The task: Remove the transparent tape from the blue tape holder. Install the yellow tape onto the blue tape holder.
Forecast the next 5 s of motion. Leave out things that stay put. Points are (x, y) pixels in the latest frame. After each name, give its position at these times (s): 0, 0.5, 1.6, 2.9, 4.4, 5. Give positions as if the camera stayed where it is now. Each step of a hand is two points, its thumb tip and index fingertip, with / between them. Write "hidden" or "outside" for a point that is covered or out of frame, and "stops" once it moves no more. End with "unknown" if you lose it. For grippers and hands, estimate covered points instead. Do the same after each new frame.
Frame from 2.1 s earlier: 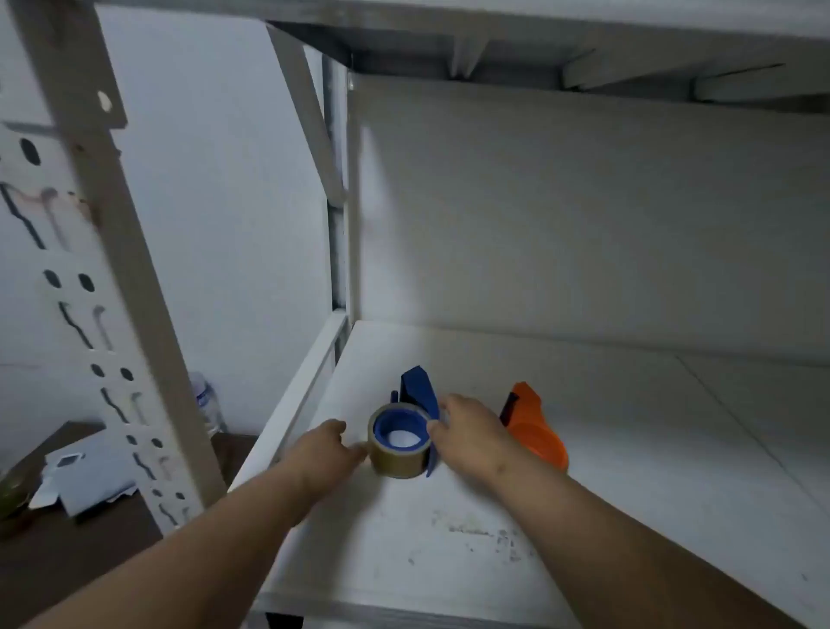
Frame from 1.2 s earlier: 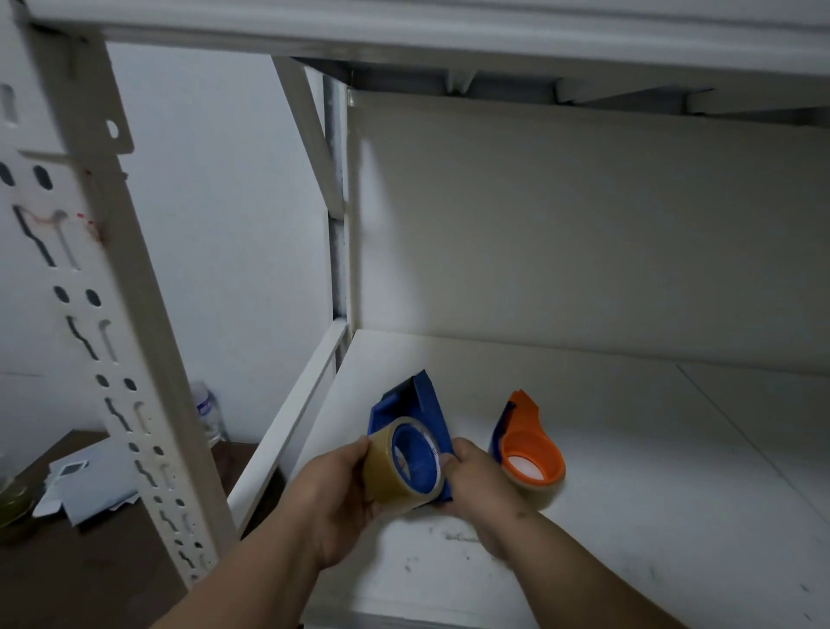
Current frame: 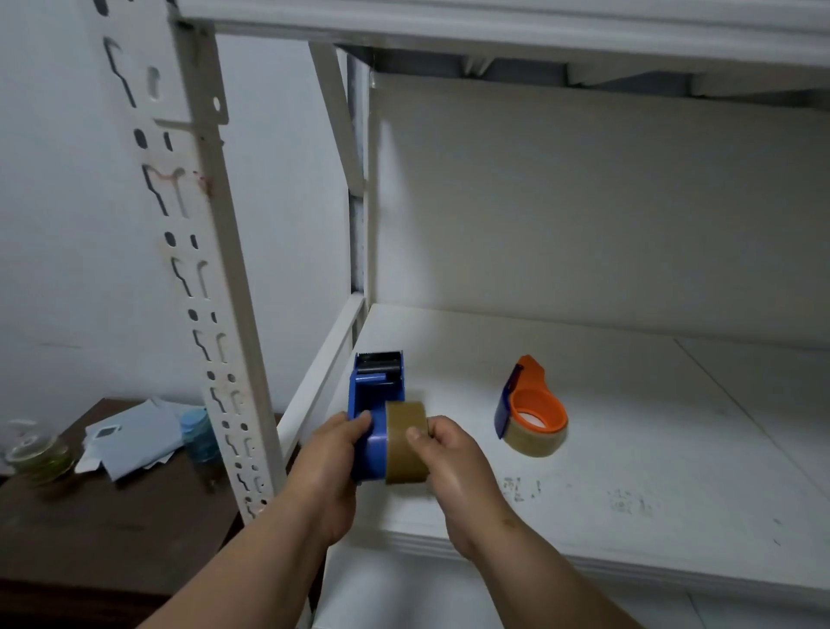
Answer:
blue tape dispenser: (375, 409) (367, 413) (426, 344) outside outside (827, 378)
brownish transparent tape roll: (406, 442) (442, 420) (447, 401) hidden hidden (424, 390)
yellow tape roll: hidden hidden outside outside outside (818, 431)
left hand: (370, 416)/(382, 418) (358, 417)/(366, 413) (415, 354)/(426, 349) outside outside outside/(825, 399)
right hand: (408, 427)/(405, 441) (441, 433)/(438, 429) (470, 374)/(462, 365) outside outside outside

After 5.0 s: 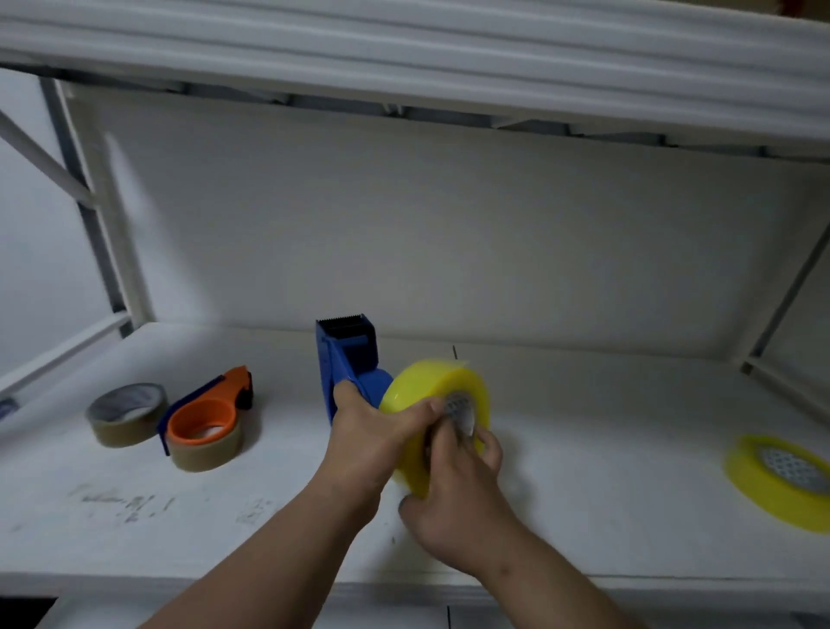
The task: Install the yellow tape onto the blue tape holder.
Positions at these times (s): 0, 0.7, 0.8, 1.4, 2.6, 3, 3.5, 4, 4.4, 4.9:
blue tape dispenser: (350, 366) (305, 418) (280, 414) (75, 409) (59, 356) outside (28, 347) (68, 340) (49, 338) outside
yellow tape roll: (437, 421) (371, 447) (337, 450) (144, 452) (153, 408) (89, 406) (59, 451) (83, 449) (76, 454) (82, 410)
left hand: (441, 403)/(392, 387) (272, 405)/(313, 401) (244, 401)/(291, 401) (42, 396)/(103, 399) (97, 393)/(143, 379) outside/(77, 364) outside/(42, 380) outside/(53, 371) outside/(37, 378) outside/(31, 371)
right hand: (403, 489)/(412, 419) (347, 503)/(348, 440) (305, 505)/(309, 445) (24, 521)/(65, 447) (67, 458)/(102, 391) (182, 366)/(183, 352) (79, 375)/(100, 390) (136, 341)/(98, 377) (105, 336)/(113, 382) (14, 373)/(50, 381)

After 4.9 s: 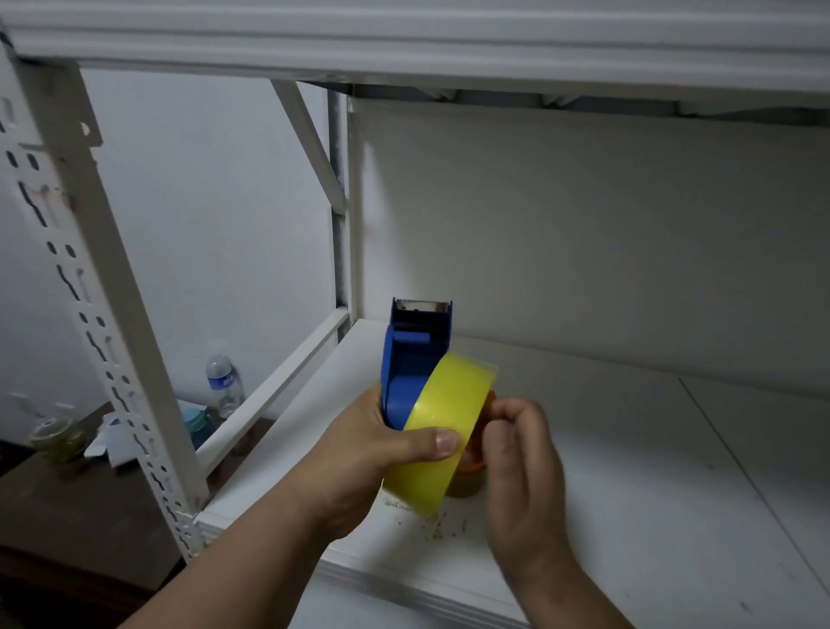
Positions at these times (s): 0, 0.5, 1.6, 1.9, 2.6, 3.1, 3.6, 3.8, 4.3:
blue tape dispenser: (414, 363) (382, 355) (382, 347) (377, 349) (387, 368) (376, 405) (357, 417) (352, 418) (347, 415)
yellow tape roll: (438, 432) (411, 419) (381, 430) (381, 430) (352, 449) (359, 483) (350, 497) stops
left hand: (452, 446)/(468, 407) (370, 361)/(415, 368) (359, 376)/(371, 410) (355, 384)/(358, 417) (362, 397)/(358, 348) (360, 453)/(374, 419) (365, 455)/(352, 424) (360, 456)/(350, 425) (361, 440)/(347, 423)
right hand: (490, 417)/(480, 418) (412, 440)/(410, 396) (380, 447)/(376, 423) (386, 434)/(381, 424) (340, 466)/(356, 441) (380, 454)/(390, 473) (361, 429)/(366, 419) (366, 437)/(365, 425) (374, 422)/(366, 429)

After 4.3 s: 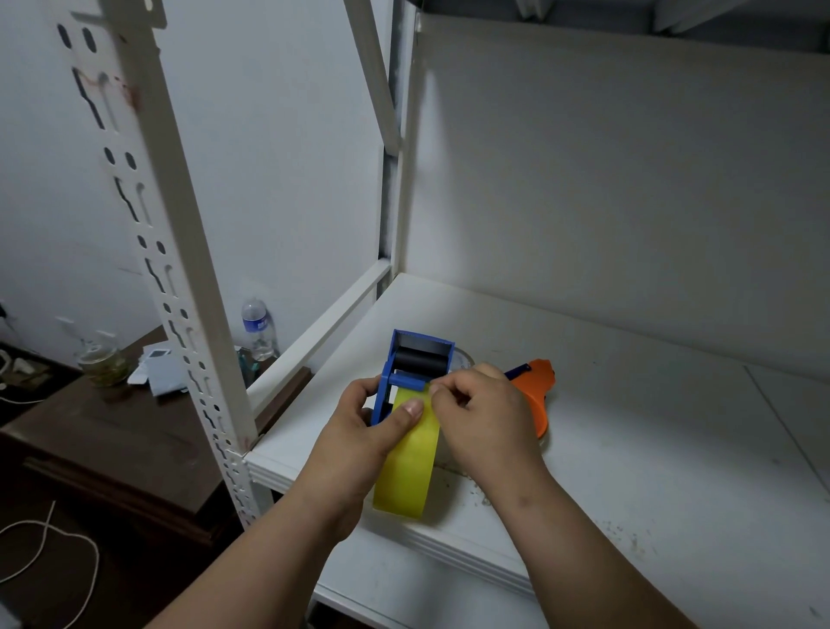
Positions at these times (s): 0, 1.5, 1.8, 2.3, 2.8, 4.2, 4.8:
blue tape dispenser: (411, 374) (395, 376) (394, 376) (385, 374) (401, 372) (416, 372) (422, 374)
left hand: (430, 402)/(408, 381) (428, 419)/(402, 386) (426, 421)/(396, 386) (420, 406)/(385, 388) (415, 402)/(416, 402) (427, 390)/(428, 399) (434, 430)/(430, 400)
right hand: (436, 383)/(426, 390) (400, 382)/(421, 387) (422, 373)/(426, 391) (427, 370)/(430, 388) (424, 368)/(417, 376) (453, 333)/(448, 353) (456, 323)/(459, 338)

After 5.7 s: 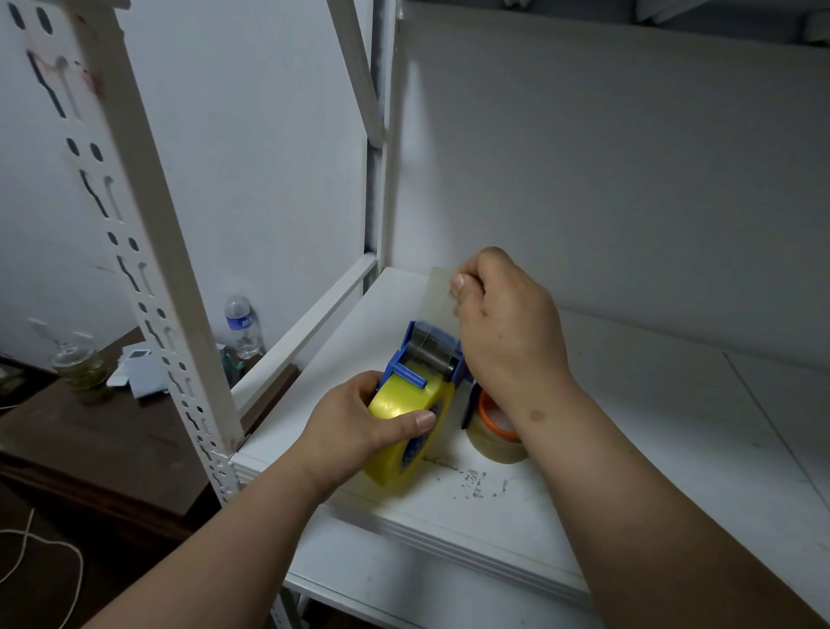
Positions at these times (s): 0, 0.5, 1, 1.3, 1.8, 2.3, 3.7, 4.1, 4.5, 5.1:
blue tape dispenser: (419, 370) (422, 366) (427, 364) (428, 363) (434, 348) (430, 356) (418, 382) (405, 377) stops
yellow tape roll: (407, 429) (410, 424) (411, 420) (413, 418) (407, 409) (406, 415) (390, 441) (384, 440) stops
left hand: (432, 418)/(416, 391) (433, 411)/(417, 387) (432, 432)/(412, 368) (428, 445)/(413, 374) (404, 407)/(403, 352) (406, 417)/(403, 364) (393, 456)/(390, 392) (386, 451)/(381, 395) (389, 445)/(384, 396) (386, 441)/(381, 390)
right hand: (462, 273)/(463, 289) (462, 270)/(464, 286) (484, 270)/(480, 284) (487, 276)/(481, 286) (483, 259)/(480, 269) (493, 269)/(484, 279) (445, 367)/(447, 360) (433, 332)/(407, 344) (439, 332)/(417, 337) (461, 349)/(420, 361)

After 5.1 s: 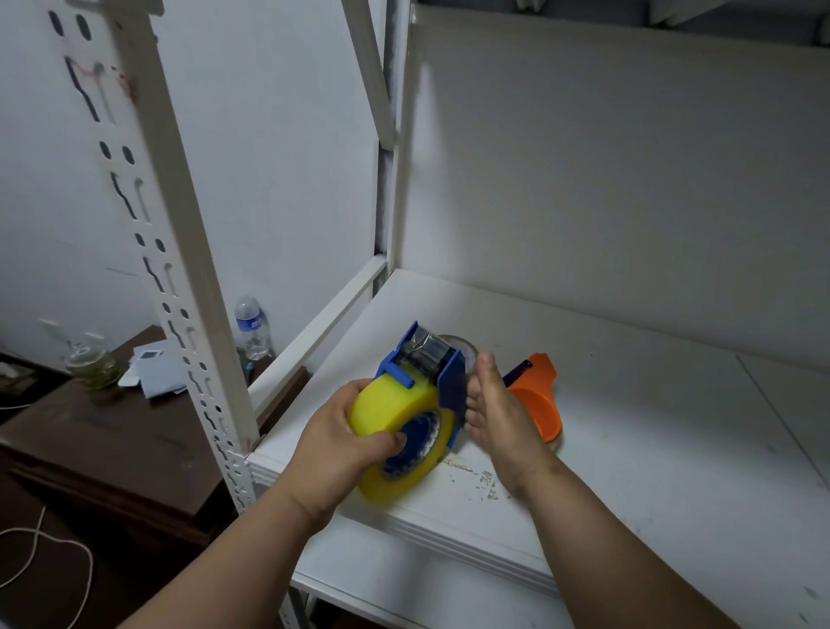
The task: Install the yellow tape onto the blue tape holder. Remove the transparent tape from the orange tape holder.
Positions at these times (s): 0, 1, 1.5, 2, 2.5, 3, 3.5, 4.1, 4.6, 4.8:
blue tape dispenser: (424, 374) (386, 377) (408, 356) stops
yellow tape roll: (401, 437) (369, 418) (384, 387) stops
orange tape dispenser: (537, 397) (537, 397) (537, 397) (527, 388) (518, 376) (511, 390) (509, 392) (485, 400) (554, 381) (649, 390)
brownish transparent tape roll: (522, 436) (522, 436) (522, 436) (534, 424) (545, 413) (556, 401) (522, 410) (561, 406) (564, 426) (597, 458)
left hand: (404, 440)/(398, 390) (347, 372)/(340, 391) (373, 364)/(365, 341) (420, 369)/(415, 343) (503, 376)/(503, 381) (498, 404)/(502, 392) (496, 379)/(515, 391) (458, 381)/(459, 377) (513, 375)/(518, 371) (592, 381)/(612, 394)
right hand: (478, 349)/(434, 362) (390, 399)/(416, 360) (438, 368)/(440, 360) (505, 443)/(493, 426) (512, 444)/(503, 417) (538, 418)/(575, 369) (503, 440)/(504, 410) (552, 433)/(553, 395) (580, 414)/(562, 388) (645, 405)/(618, 398)

